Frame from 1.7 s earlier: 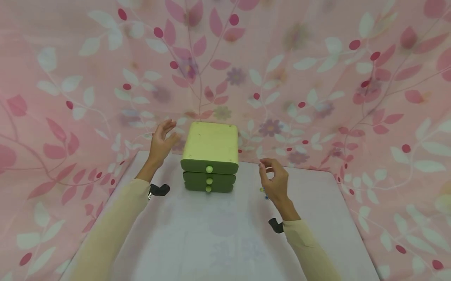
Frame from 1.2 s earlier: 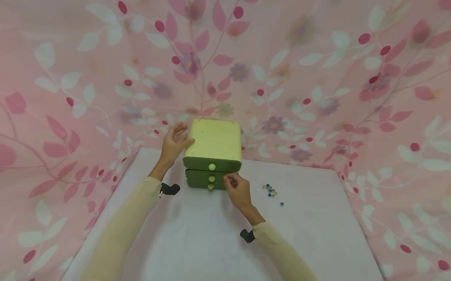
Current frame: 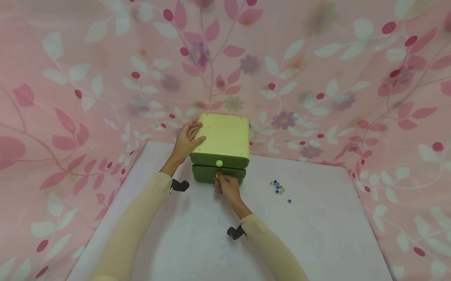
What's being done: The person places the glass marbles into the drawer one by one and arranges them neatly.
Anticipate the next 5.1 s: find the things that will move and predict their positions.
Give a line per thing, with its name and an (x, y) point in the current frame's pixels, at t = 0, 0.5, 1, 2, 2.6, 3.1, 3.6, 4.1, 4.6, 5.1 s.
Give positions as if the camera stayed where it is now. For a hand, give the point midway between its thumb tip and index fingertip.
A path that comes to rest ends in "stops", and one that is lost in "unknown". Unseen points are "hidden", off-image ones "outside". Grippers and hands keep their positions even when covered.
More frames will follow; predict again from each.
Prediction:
green middle drawer with round knob: (218, 172) (219, 174) (219, 176) (217, 182) stops
right hand: (215, 177) (213, 182) (213, 187) (211, 196) (212, 198) (222, 205) (264, 198) (287, 196) stops

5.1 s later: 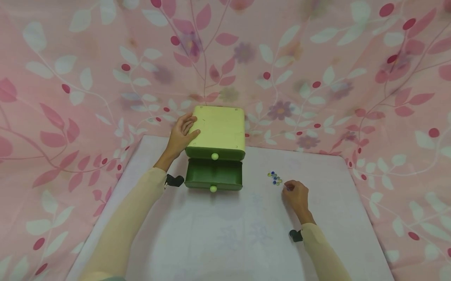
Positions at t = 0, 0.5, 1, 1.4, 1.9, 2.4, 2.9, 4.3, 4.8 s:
blue glass marble: (285, 188) (273, 174) (252, 167) (237, 168) (228, 172) (224, 176) (223, 178) hidden hidden
right hand: (284, 188) (272, 175) (251, 166) (236, 167) (227, 173) (224, 176) (224, 180) (225, 176) (246, 173)

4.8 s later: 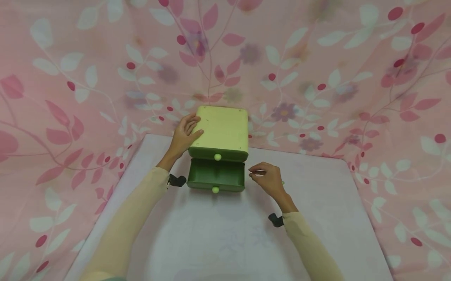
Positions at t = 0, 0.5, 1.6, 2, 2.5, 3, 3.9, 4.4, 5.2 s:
pale green glass marble: hidden hidden (280, 186) (279, 185) (276, 179) (264, 170) (234, 170) (230, 172) (229, 178)
right hand: (249, 174) (273, 180) (279, 186) (279, 186) (276, 180) (263, 169) (232, 171) (229, 174) (228, 179)

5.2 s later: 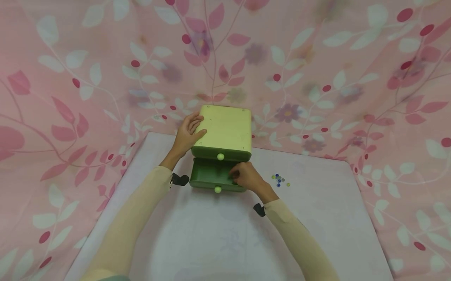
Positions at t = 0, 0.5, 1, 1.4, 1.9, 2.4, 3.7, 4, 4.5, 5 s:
yellow-green glass marble: (288, 184) (288, 184) (288, 184) (288, 184) hidden hidden (288, 184) (286, 181) (273, 174) (258, 170)
right hand: (231, 179) (231, 180) (231, 177) (242, 173) (270, 171) (285, 176) (288, 185) (286, 181) (273, 173) (256, 170)

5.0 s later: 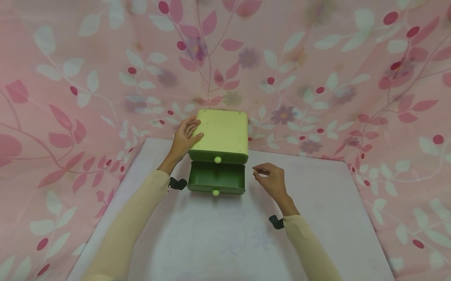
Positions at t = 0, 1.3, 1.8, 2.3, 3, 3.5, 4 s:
yellow-green glass marble: (254, 172) (225, 177) (220, 180) (218, 182) (217, 183) hidden hidden
right hand: (253, 172) (223, 178) (219, 179) (218, 181) (218, 184) (218, 184) (220, 180)

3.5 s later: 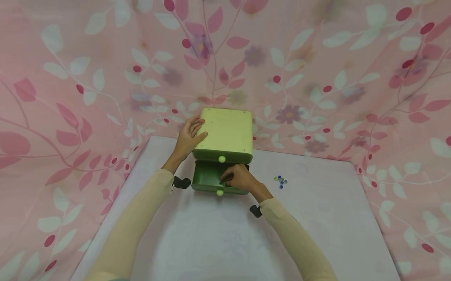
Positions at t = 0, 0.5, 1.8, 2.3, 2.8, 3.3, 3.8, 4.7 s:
clear greenish glass marble: (285, 182) (285, 182) hidden hidden (286, 182) (285, 180) (284, 178) (269, 167)
right hand: (222, 183) (224, 180) (268, 171) (287, 175) (286, 181) (285, 182) (285, 179) (267, 166)

